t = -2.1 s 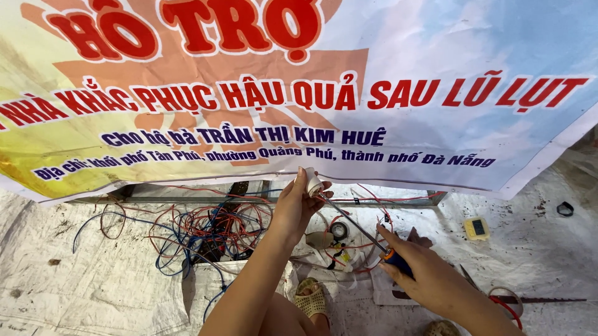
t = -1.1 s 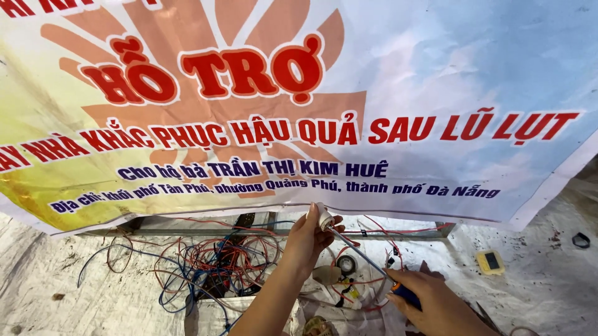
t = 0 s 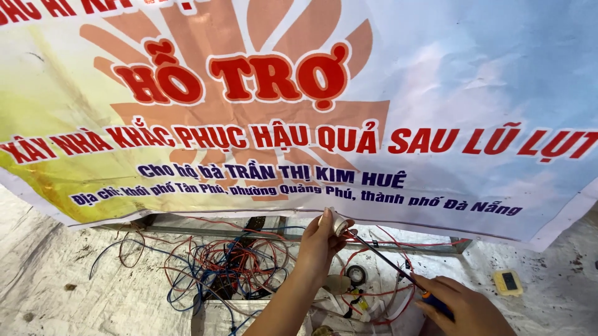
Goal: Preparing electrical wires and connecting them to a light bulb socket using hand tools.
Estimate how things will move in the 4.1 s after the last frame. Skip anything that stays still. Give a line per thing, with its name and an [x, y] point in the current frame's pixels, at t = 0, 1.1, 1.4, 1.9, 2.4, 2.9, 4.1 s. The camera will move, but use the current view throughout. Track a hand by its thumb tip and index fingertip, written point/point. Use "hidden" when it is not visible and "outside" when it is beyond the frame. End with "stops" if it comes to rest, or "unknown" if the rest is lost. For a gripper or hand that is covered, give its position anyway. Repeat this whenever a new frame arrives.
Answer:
white light bulb socket: [338, 224] [338, 230] [328, 238] [332, 239] [347, 232] [345, 229] [329, 221]
screwdriver with blue and orange handle: [411, 283] [423, 280] [422, 281] [422, 282] [427, 284] [426, 284] [401, 292]
left hand: [325, 212]/[340, 216] [323, 223]/[345, 210] [298, 238]/[344, 217] [303, 234]/[350, 217] [341, 241]/[353, 208] [347, 248]/[349, 205] [314, 211]/[328, 214]
right hand: [419, 308]/[412, 277] [433, 307]/[425, 273] [434, 308]/[426, 275] [430, 309]/[424, 277] [432, 310]/[424, 276] [434, 308]/[424, 274] [410, 316]/[401, 284]

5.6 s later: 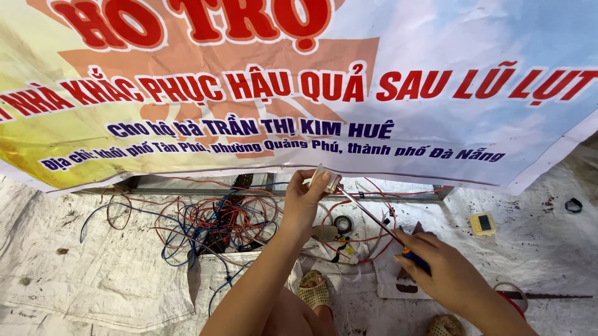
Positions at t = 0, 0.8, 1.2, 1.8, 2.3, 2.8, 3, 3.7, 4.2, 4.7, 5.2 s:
white light bulb socket: [327, 180] [320, 179] [305, 178] [309, 172] [305, 170] [302, 170] [303, 173] [285, 173] [290, 175] stops
screwdriver with blue and orange handle: [396, 241] [395, 241] [380, 238] [381, 244] [378, 235] [372, 242] [368, 247] [375, 241] [369, 239] [372, 235] [371, 234]
left hand: [325, 176]/[321, 176] [315, 172]/[311, 172] [302, 172]/[295, 171] [309, 170]/[307, 165] [304, 168]/[307, 162] [299, 167]/[298, 162] [301, 170]/[300, 166] [270, 168]/[287, 164] [276, 169]/[290, 159] [279, 169]/[293, 163] [283, 169]/[293, 162]
right hand: [399, 263]/[394, 233] [396, 242]/[385, 234] [371, 257]/[383, 211] [384, 257]/[380, 223] [383, 251]/[384, 211] [388, 260]/[366, 228] [376, 277]/[367, 228] [382, 259]/[371, 228] [373, 261]/[374, 239] [376, 259]/[377, 234] [376, 257]/[377, 232]

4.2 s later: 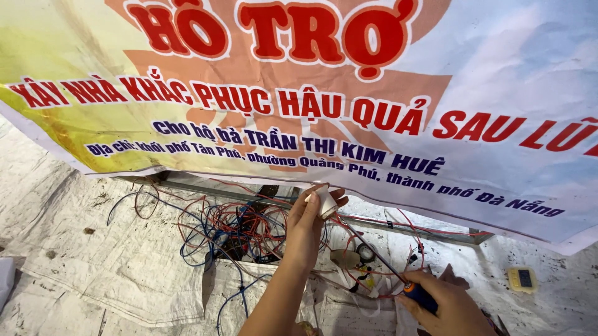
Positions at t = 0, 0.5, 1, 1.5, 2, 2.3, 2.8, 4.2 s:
screwdriver with blue and orange handle: [398, 277] [401, 273] [401, 272] [400, 268] [402, 269] [400, 269] [397, 273] [390, 293]
left hand: [313, 196]/[326, 185] [316, 197]/[330, 190] [320, 197]/[330, 190] [323, 200]/[325, 189] [316, 199]/[326, 192] [318, 200]/[325, 191] [327, 203]/[329, 193] [326, 210]/[335, 195]
right hand: [401, 303]/[403, 278] [404, 301]/[407, 273] [404, 298]/[407, 272] [406, 289]/[409, 262] [409, 289]/[410, 264] [409, 290]/[408, 264] [400, 299]/[401, 272] [399, 304]/[384, 307]

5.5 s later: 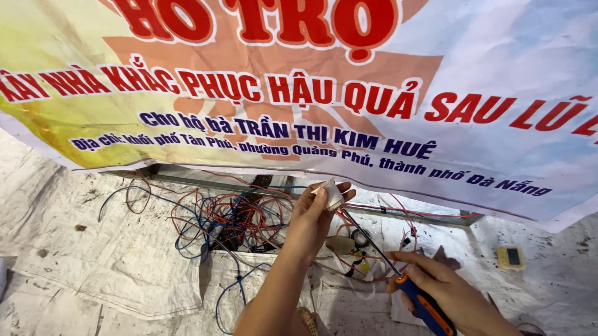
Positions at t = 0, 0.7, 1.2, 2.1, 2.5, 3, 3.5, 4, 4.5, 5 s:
left hand: [319, 191]/[331, 187] [312, 187]/[328, 184] stops
right hand: [409, 270]/[390, 256] [405, 277]/[391, 248] [395, 298]/[395, 245] [396, 295]/[401, 242] [397, 296]/[399, 248] [409, 270]/[396, 242] [400, 291]/[401, 241] [407, 284]/[396, 248] [408, 274]/[396, 242] [395, 304]/[395, 255]

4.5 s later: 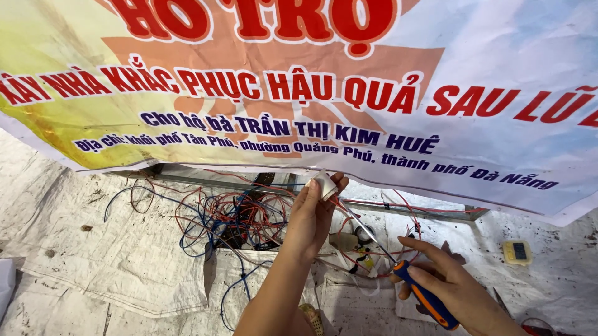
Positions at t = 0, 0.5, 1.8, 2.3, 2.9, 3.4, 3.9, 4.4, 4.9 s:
white light bulb socket: [326, 187] [327, 188] [309, 183] [315, 184] [323, 185] [325, 186] [327, 187] [329, 187] [335, 186]
left hand: [311, 181]/[329, 176] [316, 183]/[334, 178] [290, 178]/[314, 175] [298, 179]/[320, 176] [307, 179]/[328, 181] [309, 179]/[330, 181] [311, 179]/[332, 181] [323, 185]/[327, 182] [335, 188]/[331, 180]
right hand: [411, 272]/[399, 239] [398, 301]/[399, 252] [407, 277]/[393, 261] [401, 283]/[392, 258] [407, 281]/[400, 255] [402, 282]/[394, 259] [401, 281]/[393, 258] [399, 284]/[399, 253] [401, 285]/[404, 250]

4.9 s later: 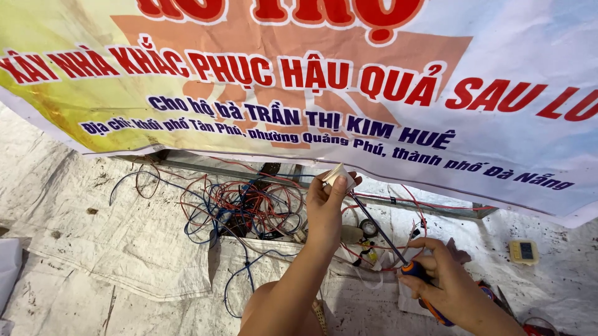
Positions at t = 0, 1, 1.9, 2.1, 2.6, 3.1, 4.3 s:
white light bulb socket: [341, 179] [342, 181] [340, 179] [340, 180] [323, 176] [327, 178] [334, 182]
screwdriver with blue and orange handle: [403, 261] [414, 260] [409, 261] [409, 261] [406, 263] [405, 261] [415, 250]
left hand: [341, 181]/[338, 173] [340, 180]/[342, 176] [335, 176]/[342, 174] [334, 177]/[342, 175] [308, 171]/[327, 167] [312, 171]/[332, 171] [329, 179]/[333, 174]
right hand: [407, 281]/[411, 246] [418, 270]/[409, 234] [419, 268]/[411, 235] [423, 257]/[405, 237] [420, 262]/[402, 250] [417, 262]/[401, 241] [427, 253]/[415, 231]

